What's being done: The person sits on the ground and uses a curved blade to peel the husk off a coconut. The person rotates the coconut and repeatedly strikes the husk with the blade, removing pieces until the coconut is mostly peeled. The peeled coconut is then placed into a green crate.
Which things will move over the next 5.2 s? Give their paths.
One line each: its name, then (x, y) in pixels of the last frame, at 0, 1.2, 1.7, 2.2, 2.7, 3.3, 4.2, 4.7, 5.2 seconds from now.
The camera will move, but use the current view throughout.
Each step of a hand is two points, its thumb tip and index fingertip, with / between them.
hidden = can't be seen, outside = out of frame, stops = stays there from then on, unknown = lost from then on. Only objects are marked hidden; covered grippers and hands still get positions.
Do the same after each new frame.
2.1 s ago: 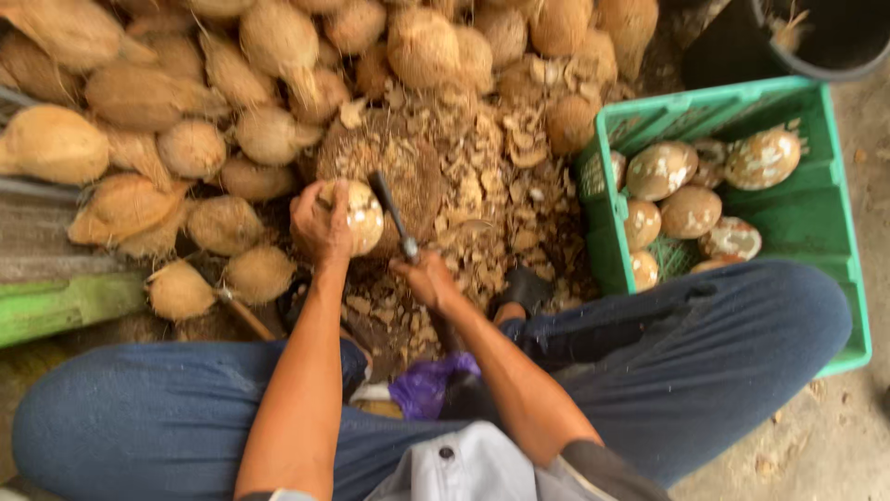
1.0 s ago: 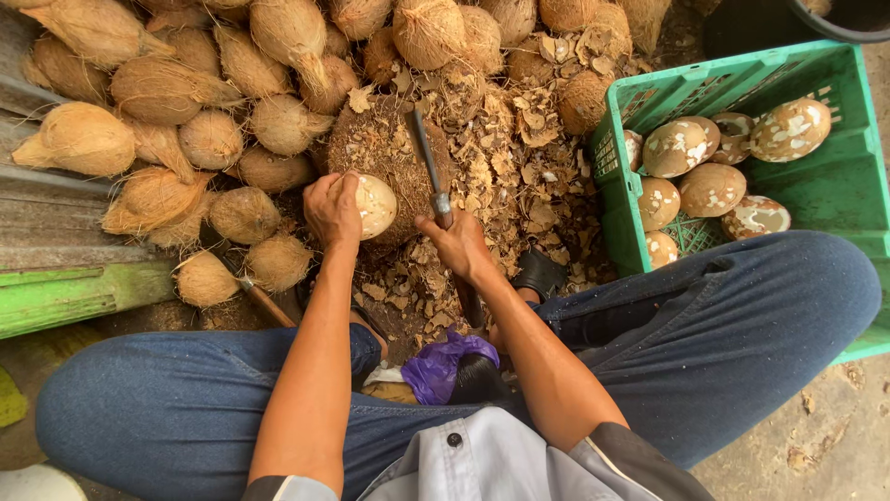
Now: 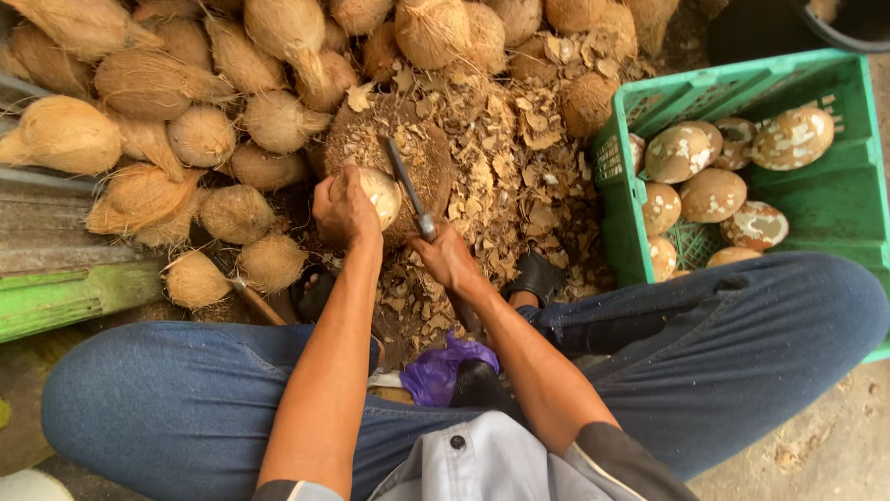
left hand: (348, 166)/(342, 181) (343, 177)/(328, 208) (349, 168)/(351, 182) (347, 165)/(352, 183) (356, 166)/(361, 184) (332, 171)/(345, 199) (340, 171)/(348, 187) stops
right hand: (409, 234)/(413, 250) (428, 238)/(437, 248) (408, 241)/(421, 256) (407, 242)/(419, 257) (417, 240)/(429, 259) (414, 235)/(423, 253) (408, 233)/(425, 252) (420, 247)/(429, 257) (421, 234)/(431, 248)

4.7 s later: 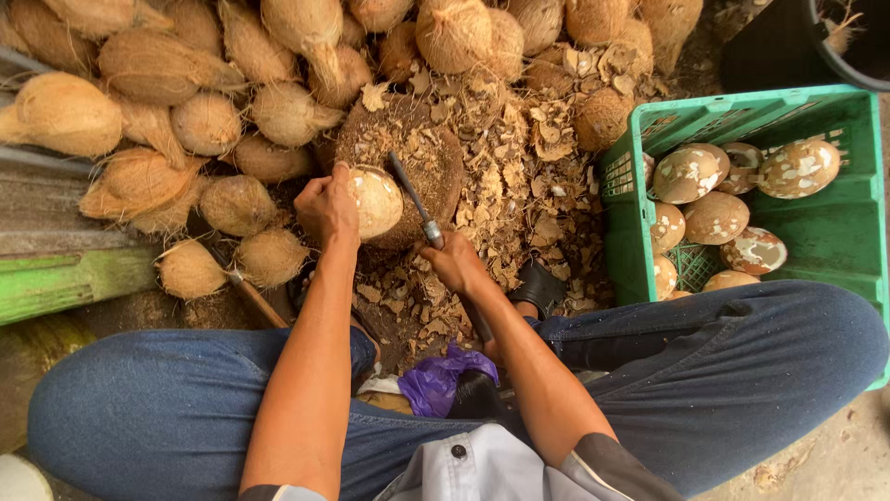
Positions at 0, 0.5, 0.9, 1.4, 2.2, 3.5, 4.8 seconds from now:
left hand: (341, 166)/(348, 188) (339, 172)/(348, 189) (334, 167)/(340, 174) (344, 169)/(353, 190) (336, 170)/(342, 183) (325, 168)/(327, 171) (317, 174)/(346, 170)

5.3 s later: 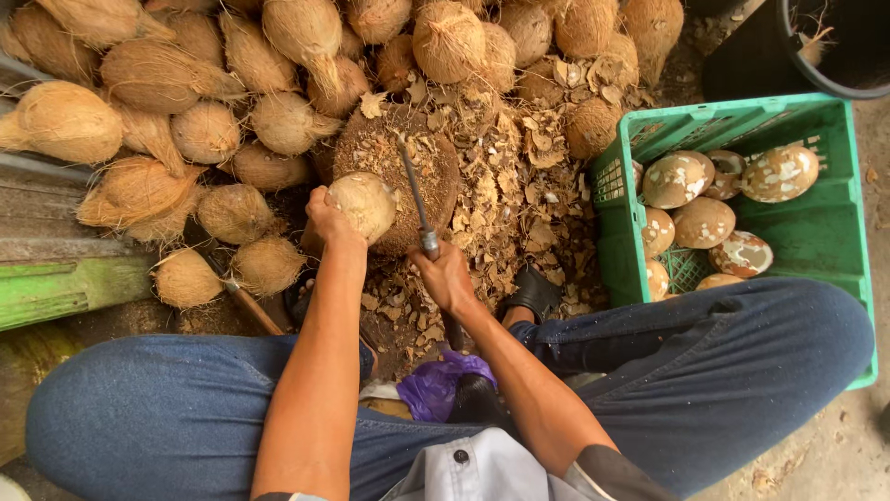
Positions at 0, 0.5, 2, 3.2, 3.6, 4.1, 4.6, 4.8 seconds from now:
left hand: (322, 187)/(337, 197) (331, 174)/(336, 205) (346, 176)/(359, 184) (338, 182)/(344, 186) (335, 180)/(347, 190) (339, 178)/(346, 193) (329, 180)/(341, 201) (327, 180)/(337, 201)

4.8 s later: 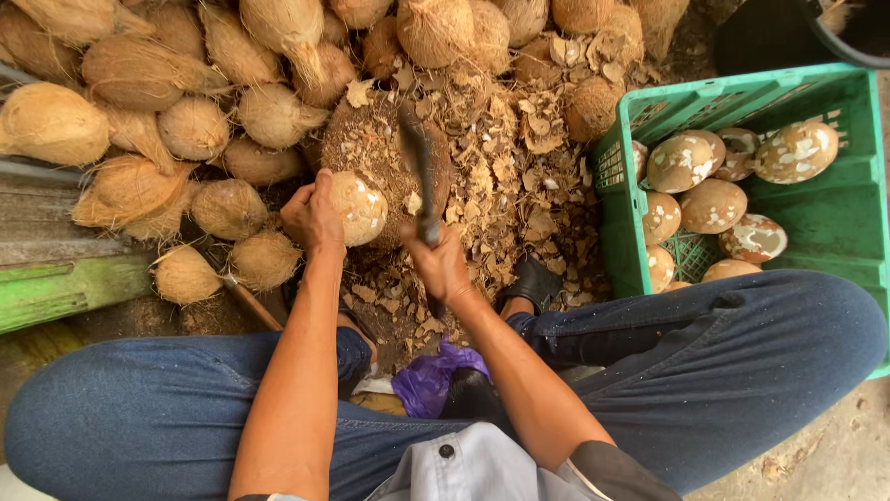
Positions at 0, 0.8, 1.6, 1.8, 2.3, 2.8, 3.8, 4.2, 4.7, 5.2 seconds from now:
metal blade with wooden handle: (430, 232) (432, 232) (432, 230) (437, 225) (410, 238) (416, 238) (417, 230) (421, 239) (426, 227) (421, 237)
left hand: (321, 172)/(332, 194) (344, 164)/(358, 183) (347, 162)/(355, 188) (356, 154)/(359, 181) (308, 175)/(331, 194) (313, 180)/(335, 193) (337, 177)/(340, 185) (340, 171)/(339, 183) (336, 183)/(328, 184) (331, 167)/(336, 184)

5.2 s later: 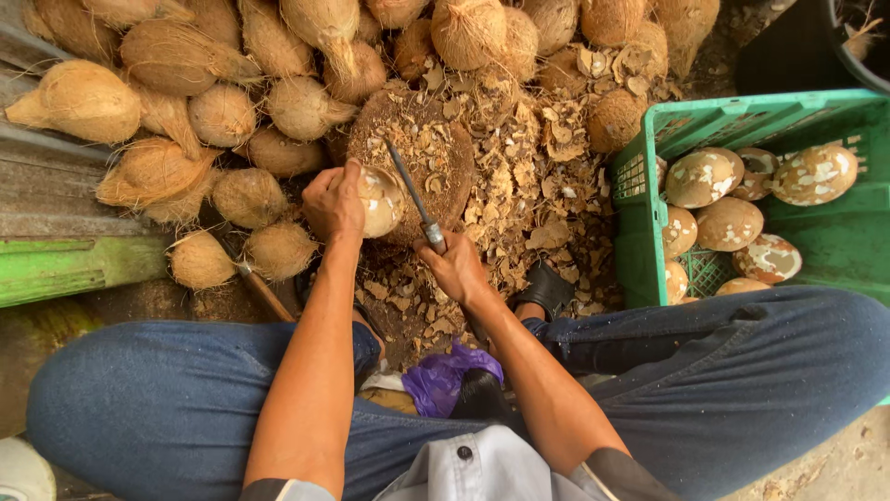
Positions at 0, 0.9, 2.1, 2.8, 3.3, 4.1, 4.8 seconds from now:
pale partly shelled coconut: (369, 202) (370, 198) (374, 194) (367, 196) (413, 180) (364, 193) (358, 195)
metal blade with wooden handle: (435, 237) (430, 241) (454, 228) (446, 222) (426, 229) (419, 235) (447, 236)
left hand: (351, 162)/(355, 179) (341, 160)/(348, 182) (337, 161)/(346, 189) (343, 162)/(349, 166) (373, 147)/(420, 142) (363, 181)/(334, 166) (341, 173)/(334, 172)
right hand: (421, 246)/(426, 258) (424, 249)/(433, 262) (435, 235)/(440, 252) (430, 232)/(432, 244) (419, 237)/(425, 245) (403, 242)/(418, 260) (433, 244)/(445, 259)

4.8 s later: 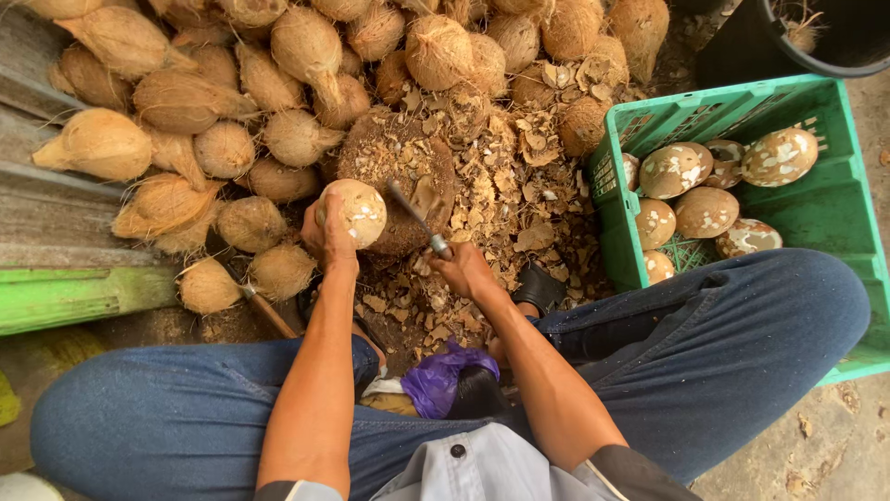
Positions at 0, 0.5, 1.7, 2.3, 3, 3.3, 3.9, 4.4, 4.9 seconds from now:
pale partly shelled coconut: (352, 214) (381, 208) (384, 211) (365, 213) stops
metal blade with wooden handle: (439, 246) (431, 251) (445, 245) (439, 232) (442, 235) (435, 237) (444, 224) (445, 215) (444, 224)
left hand: (335, 194)/(329, 196) (367, 178)/(371, 196) (368, 188)/(364, 192) (327, 190)/(343, 197) (329, 190)/(348, 201) (330, 185)/(339, 209) (333, 188)/(339, 211) (381, 211)/(345, 185) (348, 184)/(361, 191)
right hand: (427, 256)/(439, 269) (421, 254)/(430, 270) (427, 252)/(438, 266) (420, 242)/(428, 257) (422, 238)/(439, 257) (413, 246)/(433, 262) (422, 232)/(436, 240) stops

